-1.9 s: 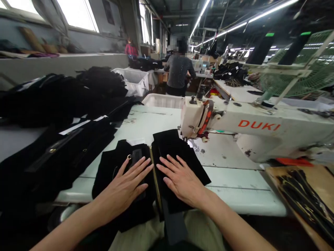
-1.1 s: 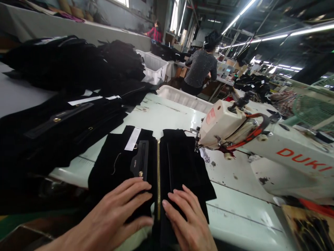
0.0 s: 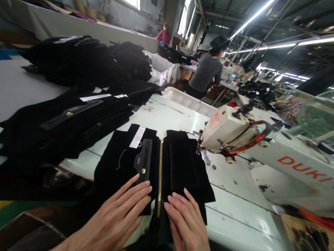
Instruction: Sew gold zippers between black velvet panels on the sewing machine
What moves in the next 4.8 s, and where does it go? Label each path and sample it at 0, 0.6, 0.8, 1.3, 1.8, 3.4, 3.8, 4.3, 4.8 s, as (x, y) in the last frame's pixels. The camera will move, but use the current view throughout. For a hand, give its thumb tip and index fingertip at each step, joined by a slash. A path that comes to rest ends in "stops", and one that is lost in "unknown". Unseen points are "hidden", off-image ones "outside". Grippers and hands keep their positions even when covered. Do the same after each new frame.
black velvet panel with leather trim and white label: (125, 169) (122, 156) (138, 156) (155, 155) (159, 157) (162, 159) (161, 159) (155, 157) (159, 164)
black velvet panel with gold zipper: (184, 171) (162, 144) (165, 135) (179, 133) (178, 133) (174, 129) (172, 129) (175, 130) (173, 128)
left hand: (138, 207)/(154, 201) (160, 184)/(171, 168) (174, 164)/(179, 152) (188, 166)/(191, 152) (202, 192)/(202, 169) (189, 151)/(189, 153) (189, 153)/(188, 153) (192, 156)/(188, 154) (191, 155)/(188, 153)
right hand: (176, 213)/(165, 207) (172, 183)/(166, 179) (187, 174)/(183, 167) (199, 166)/(198, 156) outside (198, 157)/(199, 155) (202, 161)/(196, 153) (202, 158)/(197, 154) (202, 155)/(197, 154)

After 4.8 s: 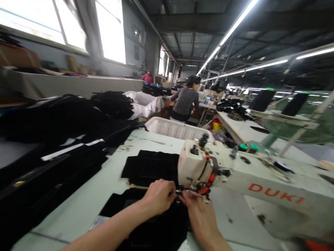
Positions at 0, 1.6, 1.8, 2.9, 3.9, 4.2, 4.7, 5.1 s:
black velvet panel with leather trim and white label: (138, 222) (147, 211) (146, 211) (142, 219) (124, 214) (119, 213) (121, 221) (107, 224)
right hand: (188, 195)/(183, 194) (186, 194)/(187, 193) (187, 195)/(188, 194) (181, 196)/(183, 195) (136, 240)/(143, 228) (151, 221)/(156, 220) (163, 200)/(165, 199) (162, 198)/(164, 205)

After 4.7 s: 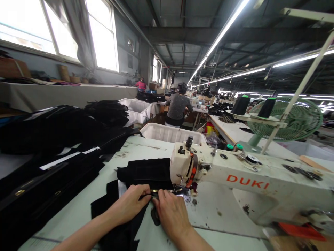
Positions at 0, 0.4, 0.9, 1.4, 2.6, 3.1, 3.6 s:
black velvet panel with leather trim and white label: (117, 220) (104, 222) (94, 237) (87, 239) outside outside outside
black velvet panel with gold zipper: (147, 174) (148, 174) (144, 179) (144, 178) (141, 183) (139, 185) (140, 186)
left hand: (151, 195)/(147, 202) (140, 195)/(131, 203) (131, 203)/(120, 212) (116, 203)/(104, 215) (92, 222)/(77, 238) (78, 227)/(60, 249) (79, 230)/outside
right hand: (157, 200)/(158, 199) (156, 198)/(158, 204) (148, 202)/(150, 203) (150, 199)/(152, 205) (134, 209)/(137, 213) (134, 211)/(138, 216) (132, 214)/(133, 217)

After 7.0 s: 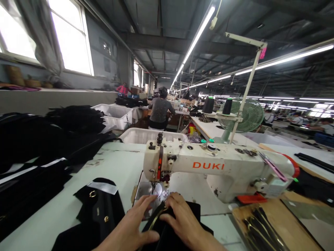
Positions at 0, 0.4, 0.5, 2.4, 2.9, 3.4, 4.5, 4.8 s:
black velvet panel with leather trim and white label: (97, 220) (97, 220) (97, 220) (96, 232) (120, 213) (120, 217) (121, 210) (122, 210)
black velvet panel with gold zipper: (183, 229) (172, 232) (171, 232) (179, 223) (182, 217) (180, 214) (178, 207) (177, 204)
left hand: (151, 236)/(159, 196) (162, 214)/(159, 214) (162, 216)/(157, 216) (124, 206)/(127, 201) (139, 205)/(153, 197) (143, 225)/(152, 203) (140, 222)/(153, 201) unknown
right hand: (166, 218)/(166, 212) (157, 222)/(161, 217) (156, 223)/(161, 219) (154, 218)/(151, 204) (151, 222)/(152, 204) (152, 225)/(151, 207) (155, 222)/(153, 206) (152, 216)/(154, 204)

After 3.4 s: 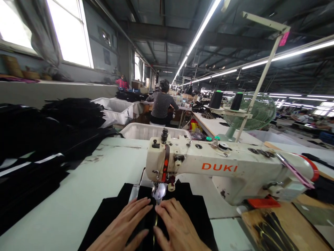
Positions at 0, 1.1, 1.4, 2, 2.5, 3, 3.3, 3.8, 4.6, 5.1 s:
black velvet panel with leather trim and white label: (117, 223) (119, 215) (120, 214) (122, 213) (123, 203) (124, 202) (123, 202) (123, 205) (117, 236) (116, 228)
black velvet panel with gold zipper: (185, 220) (183, 214) (182, 212) (182, 208) (180, 202) (182, 202) (181, 202) (182, 205) (187, 234) (190, 226)
right hand: (154, 230)/(153, 210) (157, 226)/(154, 209) (154, 222)/(155, 207) (155, 220)/(156, 205) (157, 209)/(156, 195) (157, 208)/(156, 193) (160, 207)/(156, 193) (159, 210)/(156, 195) (170, 222)/(160, 199) outside

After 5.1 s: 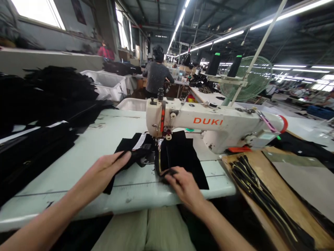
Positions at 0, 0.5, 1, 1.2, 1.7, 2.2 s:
black velvet panel with leather trim and white label: (128, 155) (132, 151) (117, 160) (119, 161) (126, 173) (126, 172)
black velvet panel with gold zipper: (182, 159) (182, 142) (185, 150) (181, 165) (181, 170) (181, 167)
left hand: (135, 152)/(138, 159) (128, 156)/(137, 151) (156, 174)/(159, 164) (132, 186)/(137, 169) (138, 191)/(157, 188) (141, 199)/(157, 192)
right hand: (168, 175)/(164, 181) (180, 134)/(187, 145) (172, 160)/(178, 172) (162, 187)/(156, 187) (161, 199)/(154, 200) (162, 196)/(154, 198)

